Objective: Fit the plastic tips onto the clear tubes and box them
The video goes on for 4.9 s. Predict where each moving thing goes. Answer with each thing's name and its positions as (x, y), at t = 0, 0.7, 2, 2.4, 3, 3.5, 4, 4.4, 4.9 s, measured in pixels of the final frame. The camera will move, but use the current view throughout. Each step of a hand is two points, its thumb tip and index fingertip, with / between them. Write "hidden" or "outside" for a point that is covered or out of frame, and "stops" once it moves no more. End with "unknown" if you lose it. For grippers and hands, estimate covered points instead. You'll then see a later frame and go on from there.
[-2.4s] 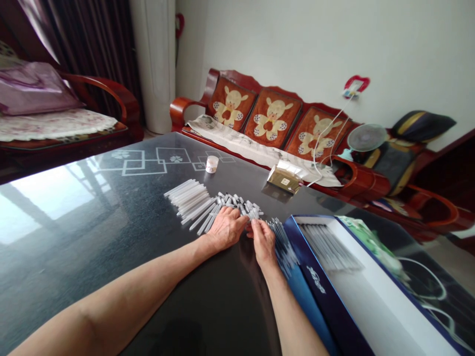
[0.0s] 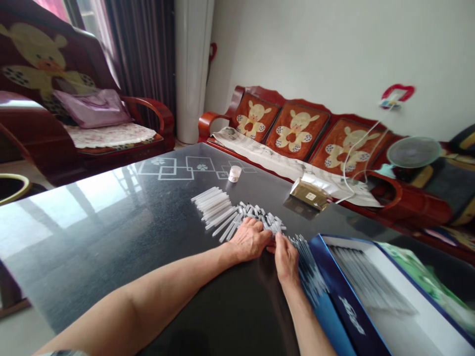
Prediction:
left hand: (269, 239)/(266, 239) (268, 220)/(264, 231) (260, 224)/(263, 219) (263, 225)/(263, 223) (267, 236)/(270, 232) (266, 238)/(266, 238) (260, 239)/(265, 240) (261, 238)/(266, 239) (262, 232)/(272, 226)
right hand: (278, 232)/(270, 238) (283, 233)/(272, 237) (266, 229)/(264, 226) (267, 228)/(266, 228) (285, 233)/(285, 231) (281, 232)/(278, 231) (278, 233)/(278, 232) (276, 233)/(277, 235) (272, 236)/(266, 231)

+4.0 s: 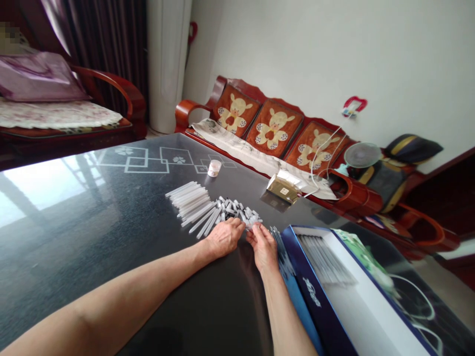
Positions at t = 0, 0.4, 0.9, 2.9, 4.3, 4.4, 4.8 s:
clear plastic tube: (206, 225) (206, 225) (206, 225) hidden (226, 223) stops
left hand: (238, 232)/(242, 233) (238, 231)/(243, 231) (240, 225)/(249, 219) (217, 220)/(219, 220) (244, 231)/(245, 226) stops
right hand: (254, 225)/(254, 225) (252, 226)/(253, 227) (248, 229)/(243, 224) (247, 236)/(240, 232) (268, 235)/(263, 227) (272, 237)/(270, 232) (272, 242)/(270, 246)

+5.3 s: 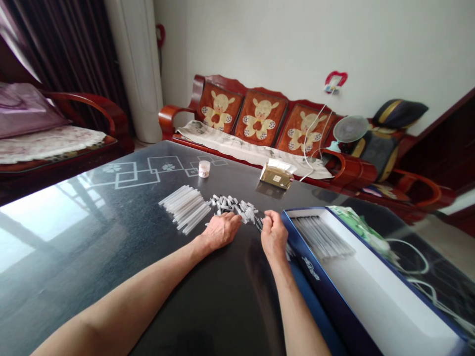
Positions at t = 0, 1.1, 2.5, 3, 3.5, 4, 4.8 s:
clear plastic tube: (223, 222) (224, 223) (243, 218) (242, 219) (242, 220) (242, 221) (243, 217)
thin pen refill: (260, 222) (245, 220) hidden hidden hidden hidden hidden
left hand: (241, 223)/(240, 221) (242, 223)/(242, 220) (229, 210)/(235, 201) (218, 202)/(224, 194) (229, 212)/(234, 203) (236, 218)/(239, 214) (234, 216)/(236, 213)
right hand: (265, 218)/(262, 214) (250, 218)/(250, 218) (247, 219)/(246, 216) (224, 235)/(212, 230) (242, 232)/(234, 222) (249, 224)/(243, 223) (249, 218)/(247, 215)

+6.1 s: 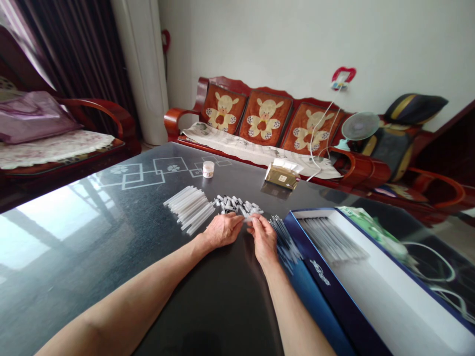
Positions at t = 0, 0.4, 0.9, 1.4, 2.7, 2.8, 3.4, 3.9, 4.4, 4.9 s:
clear plastic tube: (247, 220) (246, 219) (246, 226) hidden (247, 228) stops
left hand: (241, 223)/(244, 222) (239, 219)/(240, 220) (222, 200)/(224, 195) (226, 203)/(229, 198) (243, 223)/(247, 218) (242, 223)/(246, 219) (242, 221)/(246, 219) (245, 223)/(248, 222) stops
right hand: (254, 218)/(252, 215) (254, 218)/(252, 215) (250, 223)/(246, 218) (238, 216)/(234, 213) (252, 220)/(250, 216) (252, 221)/(249, 217) (251, 221)/(249, 218) (256, 219)/(251, 223) (255, 219)/(251, 228) (255, 219)/(251, 229)

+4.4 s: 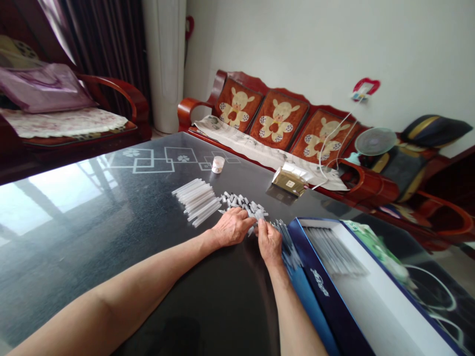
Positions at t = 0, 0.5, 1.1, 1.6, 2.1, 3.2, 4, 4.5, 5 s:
clear plastic tube: (252, 230) (251, 230) (251, 230) (251, 230) (252, 229) (255, 219) (255, 221) stops
left hand: (251, 225)/(253, 224) (251, 225)/(252, 225) (250, 225)/(252, 224) (250, 225)/(250, 225) (252, 221)/(255, 217) (250, 219)/(252, 219) (249, 223)/(250, 226) (248, 223)/(242, 229) (247, 222)/(243, 223)
right hand: (262, 220)/(255, 229) (261, 220)/(255, 230) (261, 221)/(255, 230) (259, 222)/(254, 230) (264, 219)/(258, 225) (264, 219)/(260, 215) (264, 220)/(264, 217) (260, 219)/(259, 217) (256, 220)/(256, 220)

